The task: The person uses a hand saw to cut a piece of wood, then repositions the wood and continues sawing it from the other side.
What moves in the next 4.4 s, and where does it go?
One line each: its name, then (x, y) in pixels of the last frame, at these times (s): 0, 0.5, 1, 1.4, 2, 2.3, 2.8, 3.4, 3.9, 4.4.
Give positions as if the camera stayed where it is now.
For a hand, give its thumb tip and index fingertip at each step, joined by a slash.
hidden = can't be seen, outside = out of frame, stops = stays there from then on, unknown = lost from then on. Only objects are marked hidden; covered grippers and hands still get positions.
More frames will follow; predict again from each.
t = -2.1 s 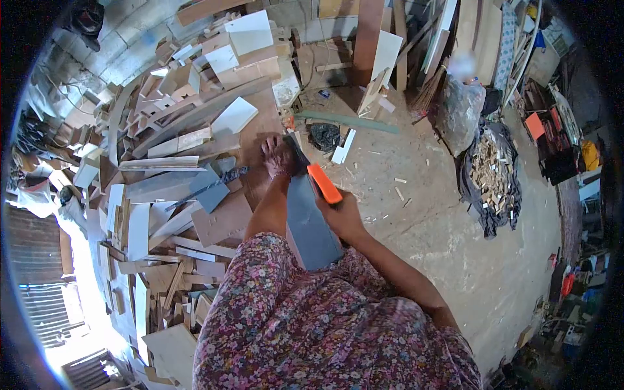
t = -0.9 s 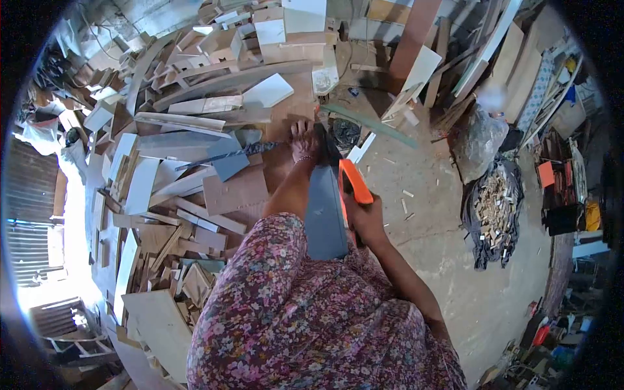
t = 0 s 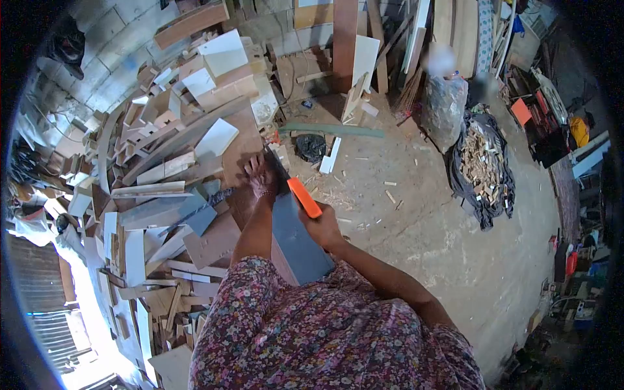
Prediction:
hand saw with orange handle: (294, 184) (299, 195) (300, 197) (306, 200) (294, 194) (287, 179) (287, 183) (292, 186) (292, 185) (296, 197)
right hand: (300, 210)/(305, 213) (308, 227)/(310, 222) (311, 229)/(315, 230) (314, 233)/(319, 235) (302, 226)/(306, 227) (292, 203)/(295, 205) (291, 209)/(298, 209) (299, 214)/(303, 212) (294, 211)/(303, 209) (295, 225)/(307, 219)

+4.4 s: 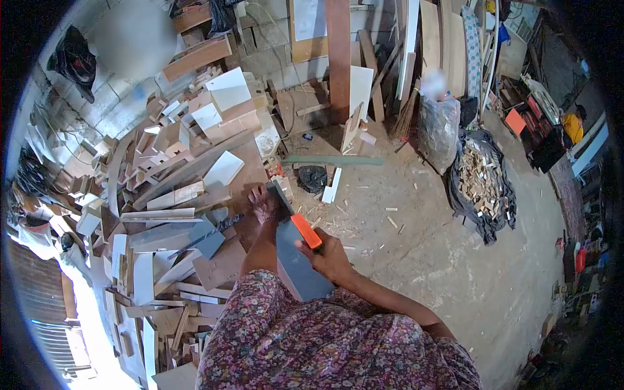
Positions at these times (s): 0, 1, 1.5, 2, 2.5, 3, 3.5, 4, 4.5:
hand saw with orange handle: (297, 219) (295, 216) (289, 203) (293, 207) (286, 206) (304, 211) (290, 209) (306, 212) (300, 213)
right hand: (297, 244)/(309, 239) (298, 239)/(303, 238) (295, 223)/(299, 222) (296, 227)/(302, 223) (290, 227)/(293, 223) (311, 233)/(315, 231) (296, 231)/(302, 230) (313, 236)/(316, 235) (307, 239)/(311, 239)

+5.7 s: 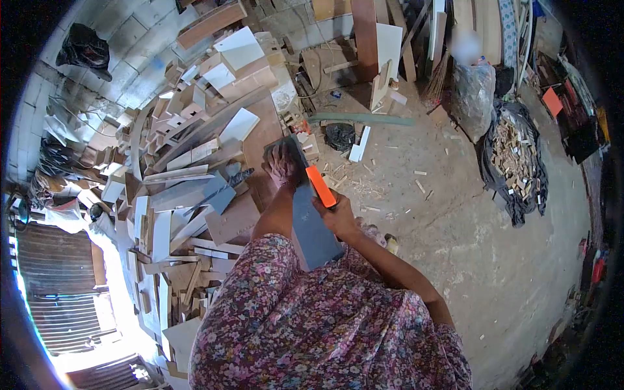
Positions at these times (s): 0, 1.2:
hand saw with orange handle: (313, 174) (303, 163)
right hand: (313, 201)/(318, 200) (307, 183)/(312, 181)

